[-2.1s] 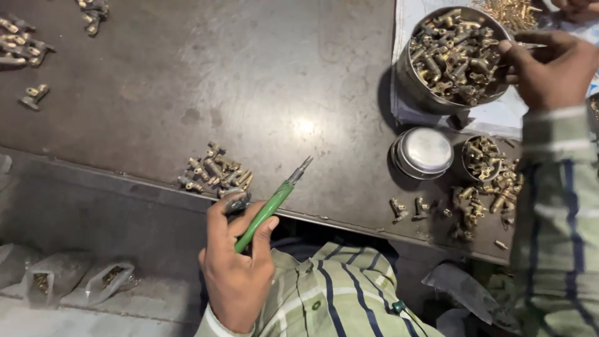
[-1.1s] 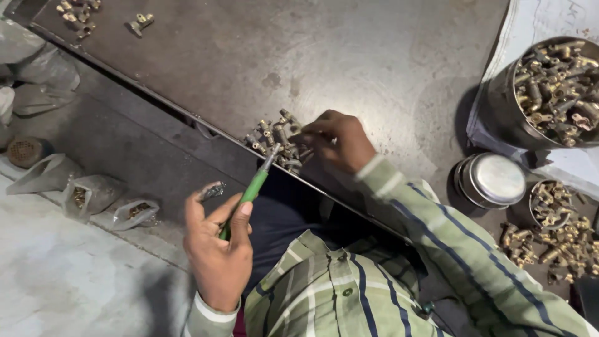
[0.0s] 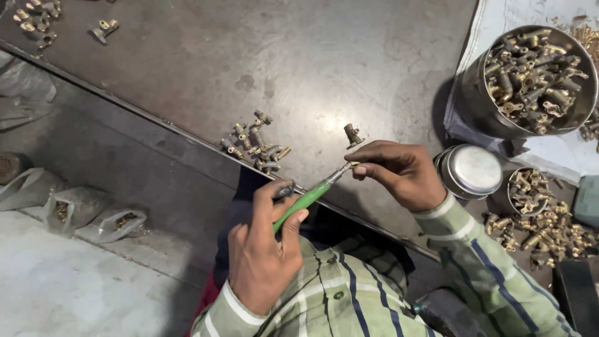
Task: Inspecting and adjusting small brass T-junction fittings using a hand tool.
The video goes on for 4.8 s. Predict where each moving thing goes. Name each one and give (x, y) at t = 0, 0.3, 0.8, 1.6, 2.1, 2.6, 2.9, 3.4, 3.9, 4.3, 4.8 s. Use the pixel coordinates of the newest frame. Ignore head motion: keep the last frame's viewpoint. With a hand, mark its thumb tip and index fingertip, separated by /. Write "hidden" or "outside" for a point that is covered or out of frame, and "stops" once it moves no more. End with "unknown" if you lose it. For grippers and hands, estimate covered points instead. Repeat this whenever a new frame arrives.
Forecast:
green-handled hand tool: (309, 198) (324, 197) (300, 200) (316, 180) (272, 213) (292, 214) (298, 210) (295, 218) (362, 217) (412, 244) (416, 247)
brass T-junction fitting: (353, 136) (353, 136) (352, 140) (339, 158) (297, 188) (338, 173) (330, 181) hidden hidden hidden hidden
small tapered brass plug: (354, 165) (363, 175) (330, 162) hidden hidden hidden hidden (322, 169) (365, 146) (354, 174) (357, 178)
left hand: (299, 210)/(287, 182) (305, 215)/(307, 183) (284, 207)/(277, 188) (297, 210)/(304, 181) (260, 227)/(253, 208) (289, 218)/(272, 190) (289, 222)/(284, 190) (283, 220)/(278, 187) (323, 218)/(306, 168) (317, 214)/(337, 168) (301, 215)/(344, 168)
right hand: (360, 171)/(350, 160) (365, 182)/(352, 173) (356, 150)/(354, 139) (350, 156)/(349, 151) (363, 149)/(352, 147) (356, 160)/(341, 155) (344, 174)/(326, 168) (339, 197)/(325, 182) (368, 188)/(352, 172) (382, 203)/(365, 184) (386, 205)/(367, 188)

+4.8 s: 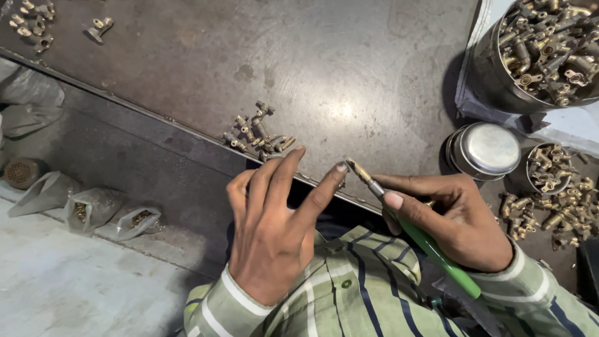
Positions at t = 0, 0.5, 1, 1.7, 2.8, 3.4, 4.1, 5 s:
green-handled hand tool: (423, 242) (423, 241) (425, 238) (311, 182) (325, 184) (343, 192) (338, 179) (328, 198)
brass T-junction fitting: hidden hidden hidden (368, 156) (379, 150) (385, 148) (386, 144) (397, 163)
small tapered brass plug: (359, 171) (362, 173) (362, 171) (362, 126) hidden hidden hidden hidden
left hand: (301, 213)/(341, 164) (322, 202)/(347, 157) (332, 209)/(346, 163) (300, 193)/(281, 164) (303, 198)/(299, 173) (324, 204)/(316, 179) (297, 201)/(317, 182) (316, 202)/(300, 170)
right hand: (391, 199)/(370, 181) (394, 198)/(370, 178) (397, 192)/(367, 177) (382, 144)/(361, 130) (392, 148)/(381, 140) (399, 142)/(388, 136) (422, 125)/(387, 126) (442, 150)/(419, 159)

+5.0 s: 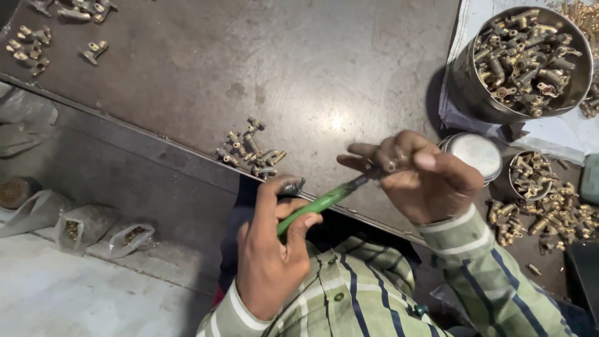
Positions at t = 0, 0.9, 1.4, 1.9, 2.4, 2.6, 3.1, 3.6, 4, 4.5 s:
green-handled hand tool: (320, 205) (315, 193) (242, 208) (231, 227) (317, 211) (331, 204) (300, 228) (219, 261) (226, 261) (304, 255)
brass T-junction fitting: hidden hidden hidden hidden hidden hidden hidden hidden (318, 158) (349, 205)
small tapered brass plug: (278, 157) (278, 157) (278, 157) (308, 166) (369, 165) (367, 171) (335, 190) (239, 210) (251, 214) (301, 218)
left hand: (308, 209)/(292, 178) (306, 200)/(289, 168) (236, 221)/(210, 198) (225, 241)/(200, 217) (312, 221)/(296, 188) (313, 224)/(314, 192) (284, 242)/(269, 214) (214, 270)/(195, 245) (221, 272)/(199, 245) (301, 262)/(284, 234)
right hand: (426, 155)/(405, 164) (593, 63)/outside (329, 160)/(326, 153) (313, 175)/(314, 168) (383, 156)/(368, 158) (382, 156)/(372, 166) (346, 187)/(334, 191) (271, 150)/(283, 149) (321, 154)/(315, 154) (361, 205)/(352, 194)

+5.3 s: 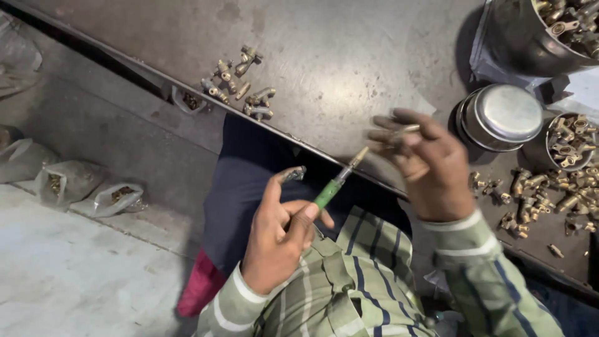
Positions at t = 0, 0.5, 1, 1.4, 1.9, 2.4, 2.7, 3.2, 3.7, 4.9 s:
green-handled hand tool: (326, 196) (407, 221) (444, 264) (450, 274) (440, 261) (429, 258) (352, 198) (366, 181) (344, 201) (352, 199)
brass T-junction fitting: (398, 139) hidden hidden hidden hidden (418, 201) (398, 170) (403, 150) (426, 162) (417, 142)
small tapered brass plug: (358, 157) (386, 143) (373, 183) (377, 191) (375, 180) (376, 164) (398, 122) hidden hidden (414, 154)
left hand: (313, 206)/(304, 171) (340, 219)/(328, 163) (309, 217)/(359, 169) (317, 198)/(367, 173) (346, 229)/(372, 180) (363, 232)/(356, 168) (352, 214)/(331, 179) (335, 199)/(339, 181) (314, 211)/(310, 181) (340, 205)/(331, 175)
right hand: (399, 140)/(388, 117) (405, 190)/(388, 175) (407, 222)/(388, 194) (407, 227)/(389, 202) (401, 221)/(384, 188) (400, 206)/(383, 182) (383, 171)/(376, 163) (431, 142)/(411, 126) (429, 170)/(415, 145) (434, 143)/(417, 131)

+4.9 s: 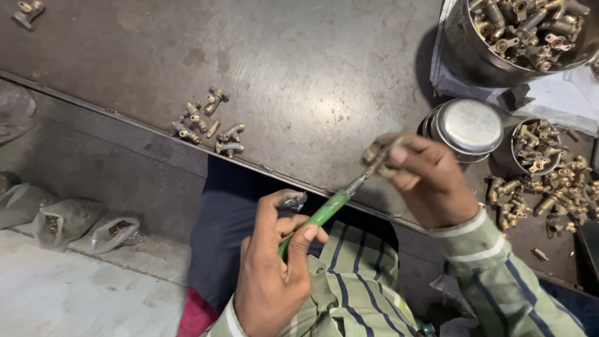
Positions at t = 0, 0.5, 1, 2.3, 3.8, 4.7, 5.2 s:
green-handled hand tool: (320, 217) (318, 217) (318, 219) (283, 210) (273, 227) (303, 213) (335, 230)
brass T-junction fitting: (382, 153) (372, 175) (376, 174) hidden hidden hidden hidden
brass T-junction fitting: (231, 133) (231, 133) (231, 133) (231, 133) (287, 201) (314, 179) hidden
left hand: (308, 224)/(298, 196) (299, 225)/(287, 189) (302, 224)/(289, 187) (278, 226)/(258, 194) (269, 235)/(249, 198) (289, 222)/(274, 188) (318, 227)/(299, 181)
right hand: (398, 152)/(381, 142) (385, 175)/(373, 166) (392, 180)/(376, 166) (527, 30)/(531, 32) (321, 192)/(306, 178) (335, 165)/(324, 151) (352, 203)/(338, 204)

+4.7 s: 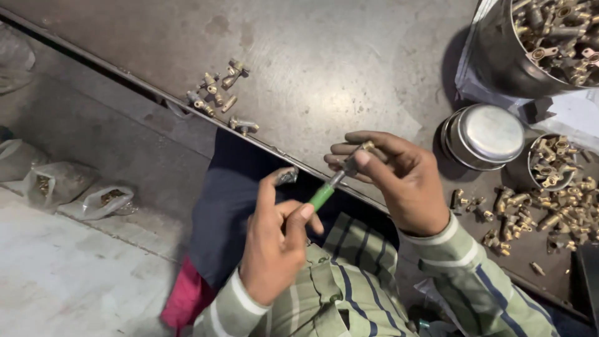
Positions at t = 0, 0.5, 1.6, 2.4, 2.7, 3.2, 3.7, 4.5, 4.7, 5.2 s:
green-handled hand tool: (320, 198) (350, 220) (430, 261) (425, 253) (366, 198) (337, 182) (327, 188) (329, 199) stops
brass T-junction fitting: (358, 159) hidden hidden hidden hidden (404, 138) (387, 160) (391, 149) (390, 154) (414, 134)
small tapered brass plug: hidden (388, 145) (364, 177) (362, 169) (375, 113) (387, 152) hidden hidden hidden (386, 154)
left hand: (306, 205)/(293, 169) (337, 213)/(320, 166) (337, 214)/(349, 165) (344, 225)/(355, 172) (358, 229)/(326, 164) (296, 205)/(307, 185) (290, 199)/(295, 175) (307, 215)/(307, 186) (314, 211)/(311, 179) (315, 208)/(308, 183)
right hand: (361, 154)/(349, 139) (371, 195)/(355, 194) (404, 204)/(369, 189) (405, 197)/(364, 183) (387, 162)/(367, 155) (428, 134)/(404, 128) (402, 150)/(387, 139) (404, 152)/(391, 136) (398, 152)/(388, 147) (416, 140)/(406, 129)

